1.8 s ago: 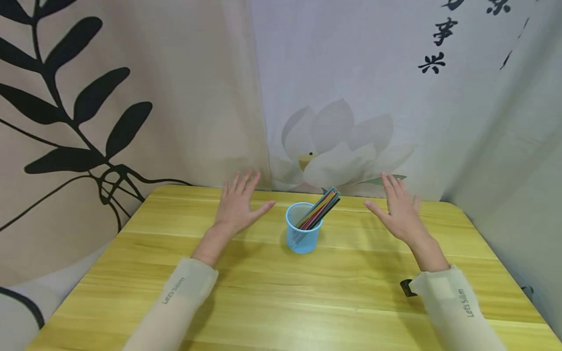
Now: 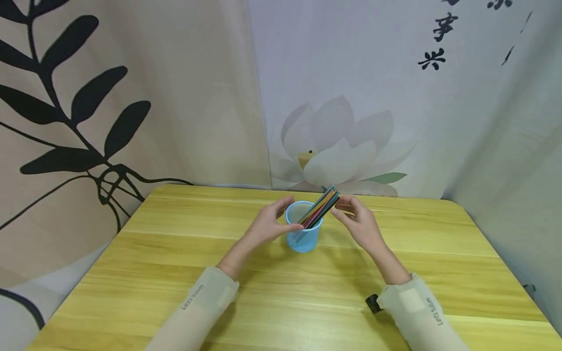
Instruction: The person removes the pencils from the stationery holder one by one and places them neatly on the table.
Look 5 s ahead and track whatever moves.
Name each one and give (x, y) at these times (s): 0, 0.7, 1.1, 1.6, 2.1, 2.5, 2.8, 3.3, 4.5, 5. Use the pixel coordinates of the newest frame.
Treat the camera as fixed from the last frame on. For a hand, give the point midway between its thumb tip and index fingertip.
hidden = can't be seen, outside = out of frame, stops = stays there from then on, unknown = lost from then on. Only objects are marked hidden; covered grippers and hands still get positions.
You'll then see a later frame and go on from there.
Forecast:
black pencil: (321, 216) (320, 216) (320, 216) (321, 214) (327, 207) (336, 198) (342, 189) (350, 185) (361, 196) (361, 204)
right hand: (328, 205) (322, 211) (321, 210) (323, 208) (331, 199) (340, 187) (346, 179) (356, 173) (363, 180) (360, 187)

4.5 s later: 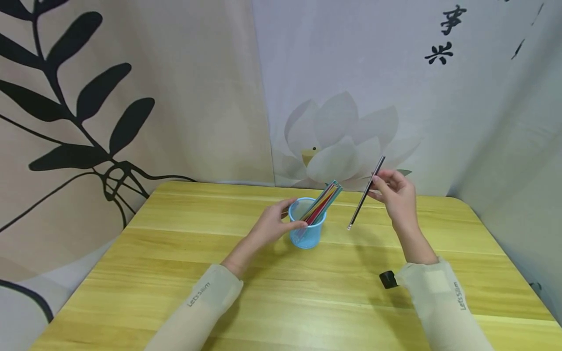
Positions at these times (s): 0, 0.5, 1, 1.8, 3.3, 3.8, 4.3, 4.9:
black pencil: (366, 193) (365, 201) (361, 214) (357, 224) (352, 235) stops
right hand: (368, 177) (364, 184) (358, 196) (353, 205) (344, 218) (345, 218) (346, 216) (344, 209)

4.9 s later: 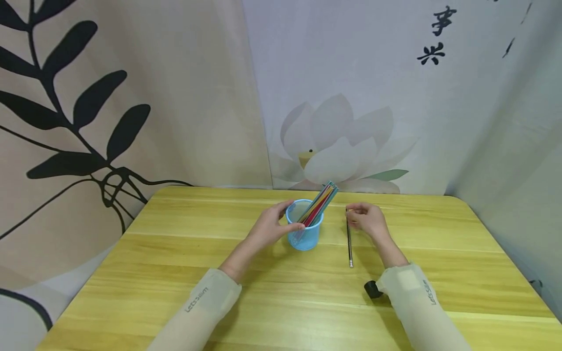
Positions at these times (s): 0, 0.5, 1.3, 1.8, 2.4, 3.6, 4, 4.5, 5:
teal pencil: hidden hidden hidden (320, 209) (322, 209) (338, 191) (345, 187) (354, 185) (364, 186)
right hand: (341, 210) (336, 206) (329, 204) (324, 204) (325, 200) (344, 180) (351, 174) (361, 169) (369, 170)

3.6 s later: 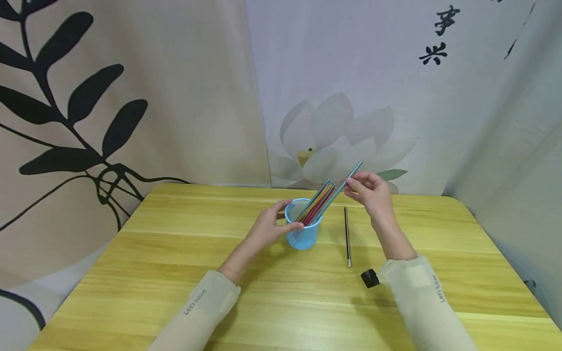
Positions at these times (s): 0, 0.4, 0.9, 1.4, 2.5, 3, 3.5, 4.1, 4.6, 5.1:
teal pencil: (338, 191) (345, 187) (355, 185) (364, 186) (370, 207) (365, 216) (360, 226) (359, 233) stops
right hand: (344, 179) (352, 173) (362, 169) (369, 170) (370, 187) (362, 197) (356, 207) (353, 216) (353, 220) (351, 221)

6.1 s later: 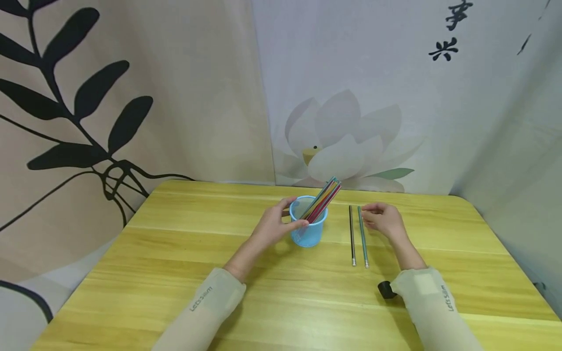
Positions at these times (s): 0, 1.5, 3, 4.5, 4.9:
red pencil: hidden (323, 207) (325, 204) (346, 190) (353, 186)
right hand: (356, 211) (338, 205) (329, 197) (354, 179) (361, 175)

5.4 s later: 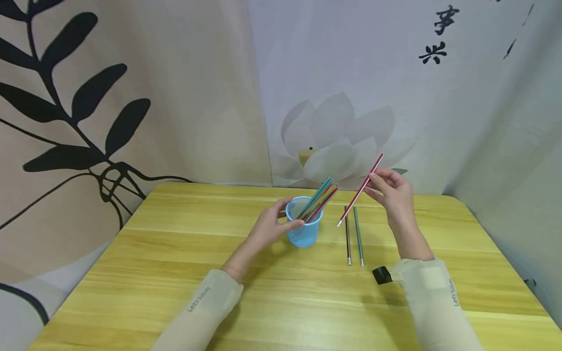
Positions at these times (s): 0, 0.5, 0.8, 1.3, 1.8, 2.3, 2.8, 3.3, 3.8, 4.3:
red pencil: (361, 190) (367, 198) (372, 201) (374, 207) (375, 213) (375, 218) (374, 225) (372, 229) (371, 233) (370, 234)
right hand: (365, 174) (369, 179) (372, 182) (374, 188) (374, 193) (372, 199) (368, 204) (364, 210) (364, 215) (364, 219)

